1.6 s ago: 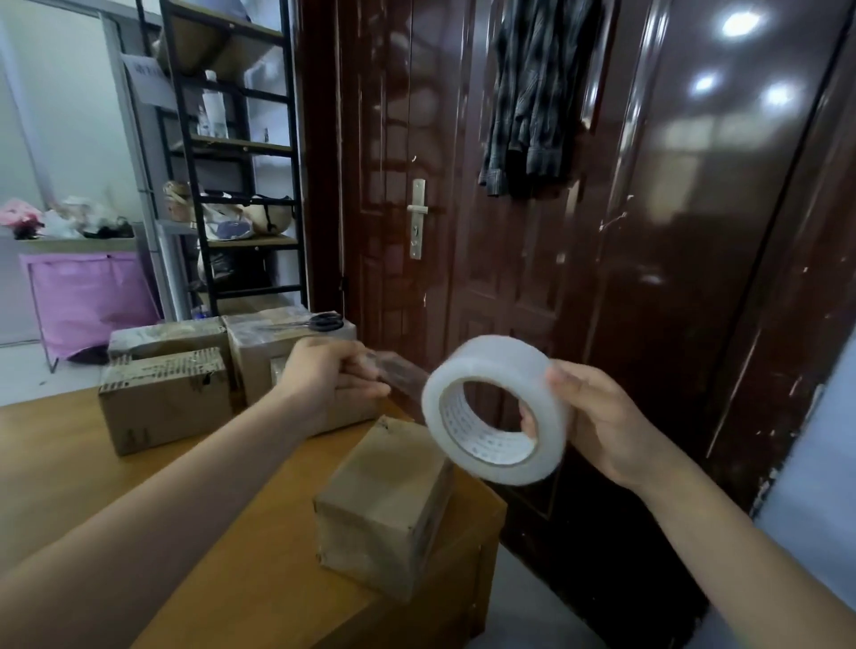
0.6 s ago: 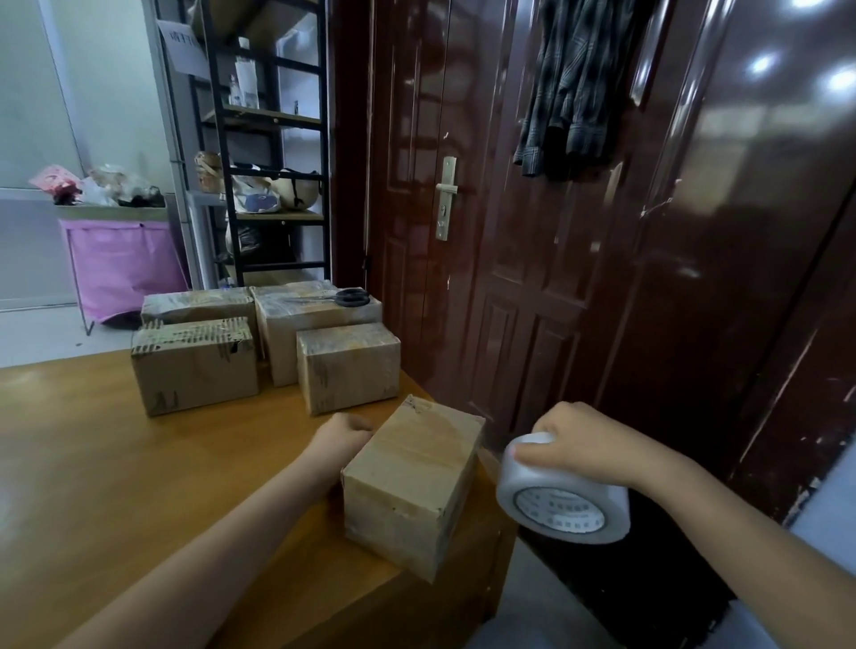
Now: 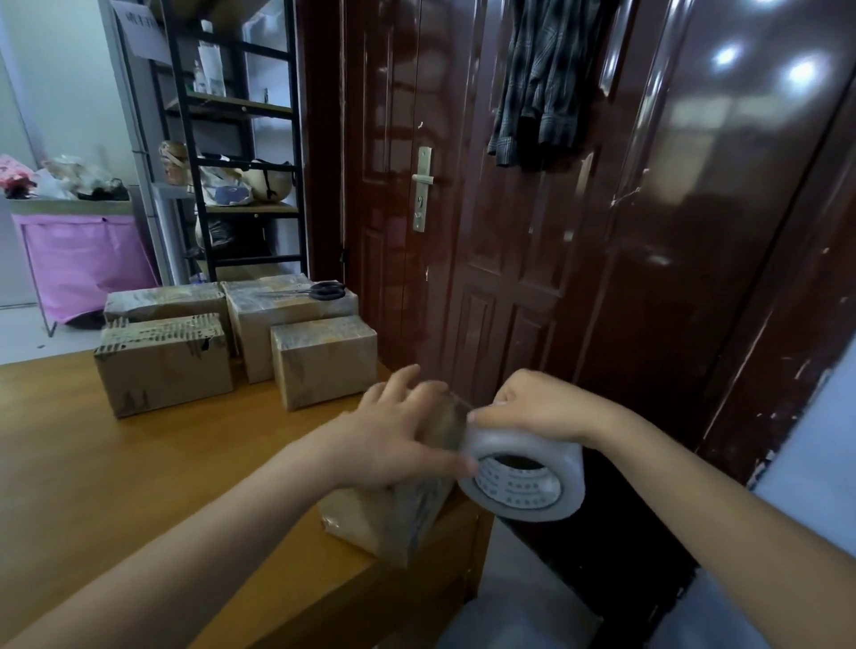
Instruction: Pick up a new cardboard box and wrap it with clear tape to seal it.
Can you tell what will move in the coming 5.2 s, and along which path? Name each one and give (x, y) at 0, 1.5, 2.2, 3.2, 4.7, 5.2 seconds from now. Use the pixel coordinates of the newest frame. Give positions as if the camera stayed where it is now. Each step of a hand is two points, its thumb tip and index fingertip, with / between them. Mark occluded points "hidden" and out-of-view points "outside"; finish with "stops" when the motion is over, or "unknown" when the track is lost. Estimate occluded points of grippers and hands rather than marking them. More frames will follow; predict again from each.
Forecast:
roll of clear tape: (522, 471) (558, 541) (499, 467) (431, 347) (516, 489) (516, 526)
small cardboard box: (395, 488) (373, 444) (369, 442) (375, 442) (371, 454) (368, 437)
left hand: (479, 462)/(449, 376) (417, 422)/(390, 371) (366, 381)/(393, 362) (410, 395)/(394, 352) (412, 450)/(385, 377) (383, 399)/(379, 410)
right hand: (462, 416)/(522, 419) (492, 452)/(544, 492) (459, 403)/(497, 434) (467, 306)/(425, 343) (487, 433)/(527, 457) (481, 436)/(535, 484)

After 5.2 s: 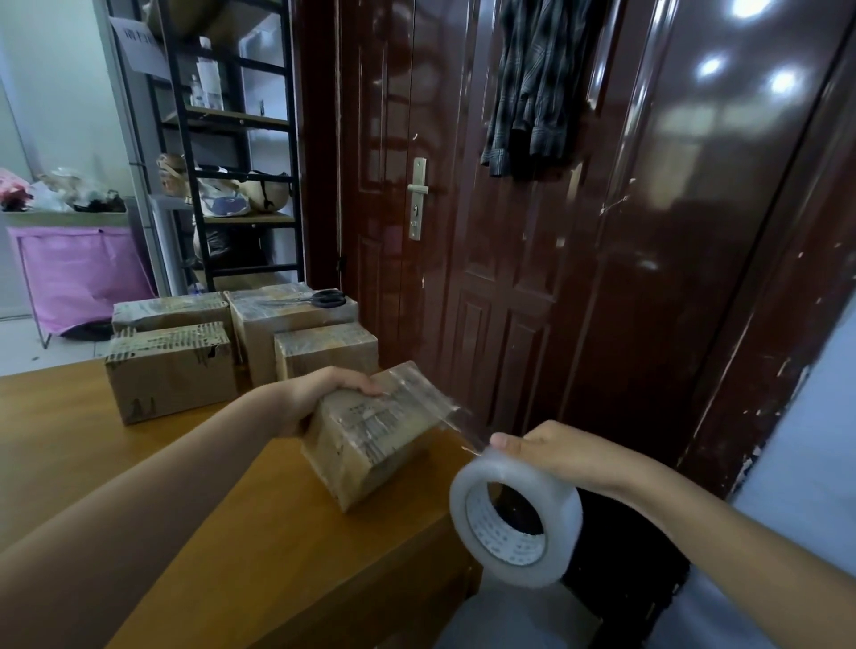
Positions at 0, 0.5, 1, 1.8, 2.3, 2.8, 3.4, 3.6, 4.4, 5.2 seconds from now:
roll of clear tape: (515, 518) (507, 495) (523, 547) (510, 508) (535, 438) (599, 480) (554, 475) (549, 478) (496, 447) (448, 299)
small cardboard box: (374, 435) (371, 452) (359, 424) (367, 447) (351, 420) (369, 418) (380, 437) (378, 433) (386, 442) (394, 428)
left hand: (386, 400)/(381, 412) (423, 448)/(400, 383) (381, 403)/(372, 368) (389, 452)/(391, 384) (374, 402)/(359, 363) (381, 389)/(373, 370) (425, 386)/(387, 393) (415, 439)/(396, 369) (422, 402)/(422, 378) (420, 442)/(397, 366)
right hand: (480, 433)/(532, 479) (486, 444)/(498, 475) (468, 477)/(505, 527) (516, 481)/(489, 483) (492, 403)/(526, 425) (569, 422)/(580, 456) (514, 420)/(557, 441) (520, 436)/(536, 464) (490, 413)/(484, 424) (442, 241)/(439, 262)

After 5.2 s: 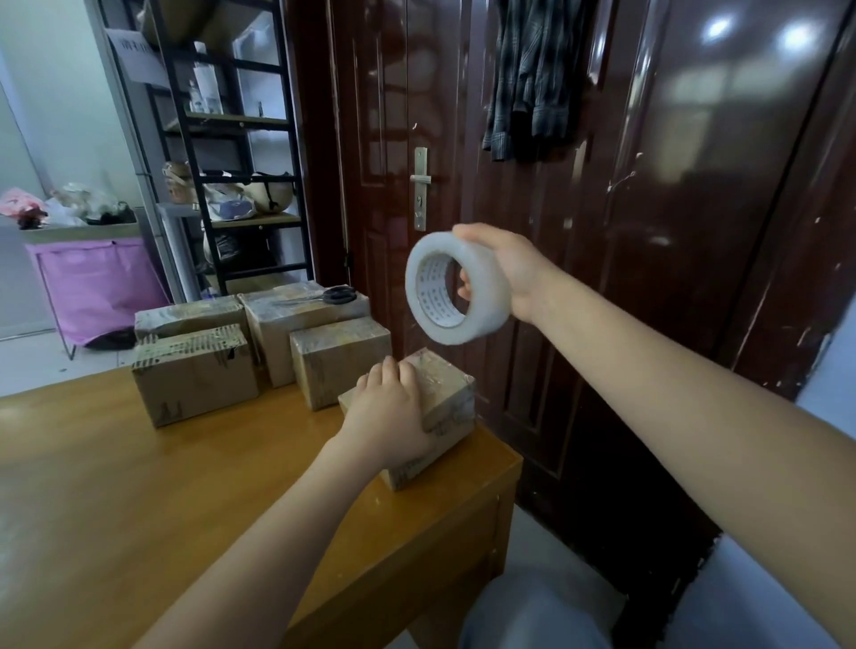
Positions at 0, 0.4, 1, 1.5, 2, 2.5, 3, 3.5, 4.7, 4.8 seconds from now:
roll of clear tape: (457, 288) (426, 298) (476, 291) (531, 399) (475, 279) (458, 277) (482, 280) (518, 339) (581, 517) (577, 521)
small cardboard box: (412, 418) (424, 420) (428, 423) (426, 425) (448, 427) (444, 422) (444, 424) (438, 424) (445, 426) (445, 426)
left hand: (439, 430)/(411, 357) (450, 432)/(434, 360) (453, 436)/(432, 365) (449, 431)/(428, 366) (466, 446)/(462, 359) (462, 437)/(458, 353) (462, 437)/(458, 353) (462, 436)/(445, 358) (465, 440)/(466, 357) (465, 440)/(467, 358)
right hand: (449, 230)/(447, 252) (403, 243)/(423, 264) (453, 232)/(461, 254) (498, 347)/(511, 381) (462, 224)/(463, 246) (437, 227)/(445, 243) (452, 225)/(461, 246) (491, 274)/(487, 303) (549, 459)/(551, 495) (547, 465)/(549, 500)

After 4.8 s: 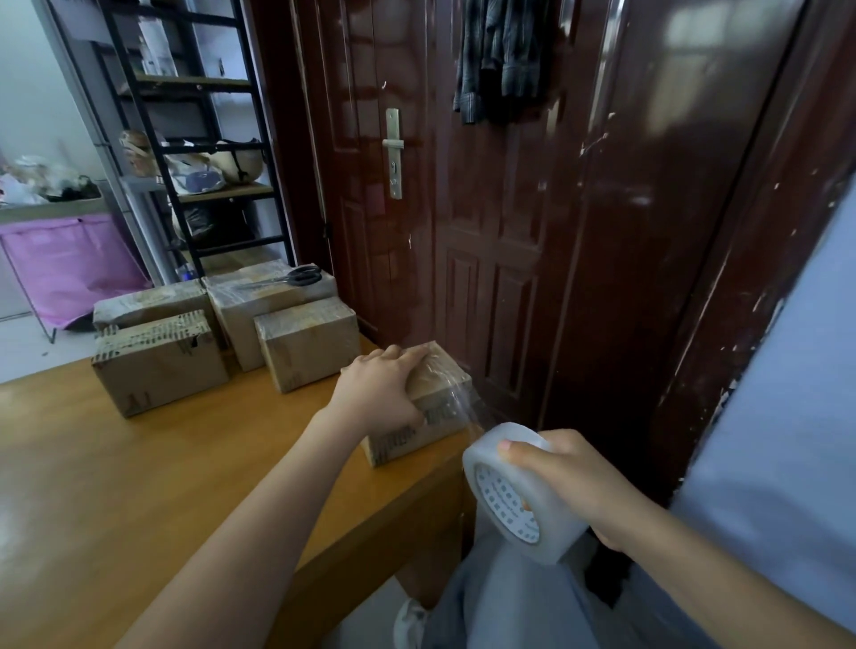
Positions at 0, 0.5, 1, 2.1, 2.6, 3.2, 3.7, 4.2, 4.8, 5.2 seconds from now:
roll of clear tape: (524, 492) (522, 447) (480, 428) (600, 523) (569, 455) (544, 468) (525, 417) (499, 423) (435, 347) (363, 312)
small cardboard box: (408, 405) (401, 393) (370, 411) (378, 409) (375, 405) (376, 418) (385, 416) (377, 425) (349, 403) (349, 400)
left hand: (426, 418)/(429, 337) (414, 386)/(409, 350) (382, 367)/(399, 337) (418, 396)/(393, 345) (387, 374)/(379, 364) (390, 364)/(387, 363) (404, 381)/(390, 379) (406, 366)/(388, 372) (373, 366)/(361, 323) (381, 397)/(338, 339)
right hand: (497, 442)/(500, 473) (477, 393)/(495, 430) (431, 373)/(480, 369) (528, 463)/(590, 483) (523, 407)/(577, 428) (498, 417)/(550, 438) (496, 362)/(548, 386) (469, 375)/(517, 398) (419, 293)/(444, 327) (381, 297)/(371, 305)

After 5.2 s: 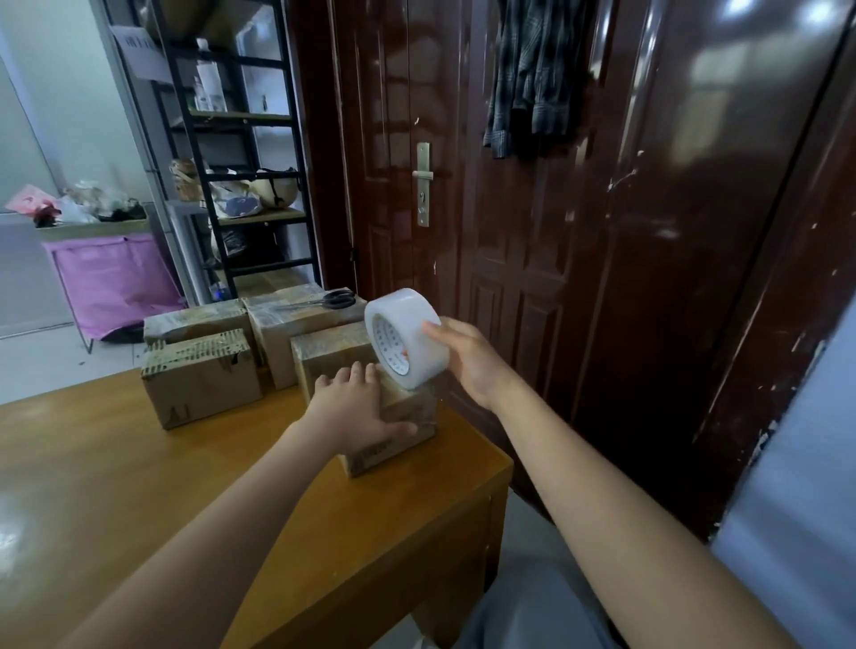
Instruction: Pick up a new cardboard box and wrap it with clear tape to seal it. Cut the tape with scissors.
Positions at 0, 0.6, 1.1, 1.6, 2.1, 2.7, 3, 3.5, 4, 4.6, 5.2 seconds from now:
roll of clear tape: (405, 339) (474, 452) (437, 426) (434, 441) stops
small cardboard box: (380, 423) (383, 414) (350, 412) (340, 411) (341, 399) (352, 400) stops
black-handled scissors: (324, 301) (324, 301) (324, 301) (324, 301) (324, 303) (433, 351) (423, 363) (466, 365) (466, 371) (469, 372) (461, 376)
left hand: (412, 421)/(371, 362) (410, 409)/(366, 355) (377, 410)/(363, 354) (414, 386)/(367, 356) (412, 386)/(381, 347) (416, 387)/(389, 350) (408, 392)/(392, 349) stops
right hand: (419, 323)/(407, 331) (468, 408)/(468, 438) (424, 369)/(443, 401) (357, 287)/(359, 298) (340, 298)/(345, 298) (427, 367)/(432, 346) (418, 379)/(422, 355) (483, 381)/(482, 348) (488, 389)/(480, 354) (496, 389)/(485, 355) (490, 383)/(479, 358)

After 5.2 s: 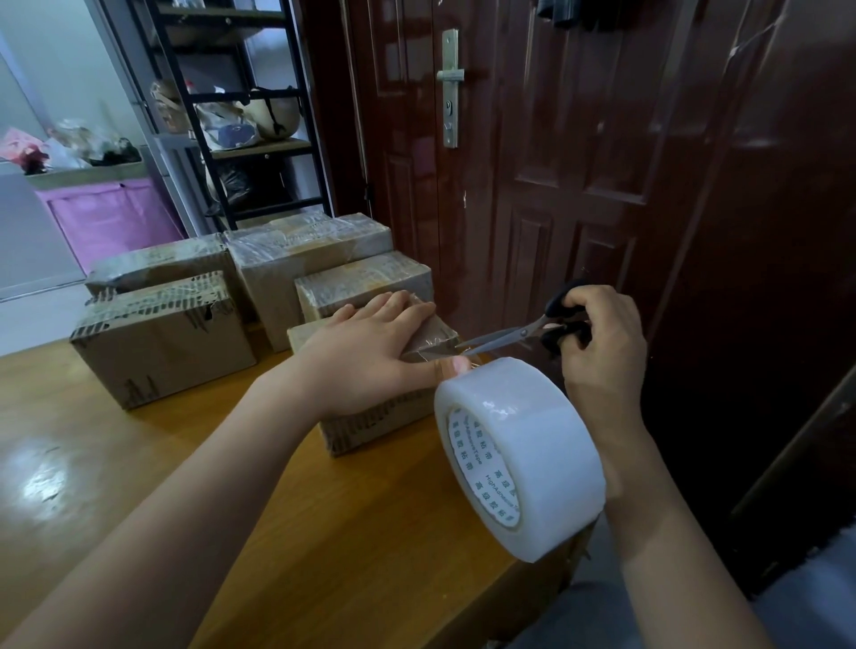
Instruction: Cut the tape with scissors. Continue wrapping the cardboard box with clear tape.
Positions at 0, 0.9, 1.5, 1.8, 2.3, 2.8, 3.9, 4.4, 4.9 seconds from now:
black-handled scissors: (534, 331) (531, 334) (542, 330) (534, 329) (534, 331) (534, 328) (533, 331) (538, 332) (564, 310)
right hand: (577, 340)/(562, 303) (570, 341)/(558, 313) (584, 346)/(568, 305) (571, 340)/(559, 301) (571, 337)/(563, 308) (569, 338)/(560, 301) (561, 338)/(557, 307) (573, 337)/(566, 313) (573, 333)/(584, 308)

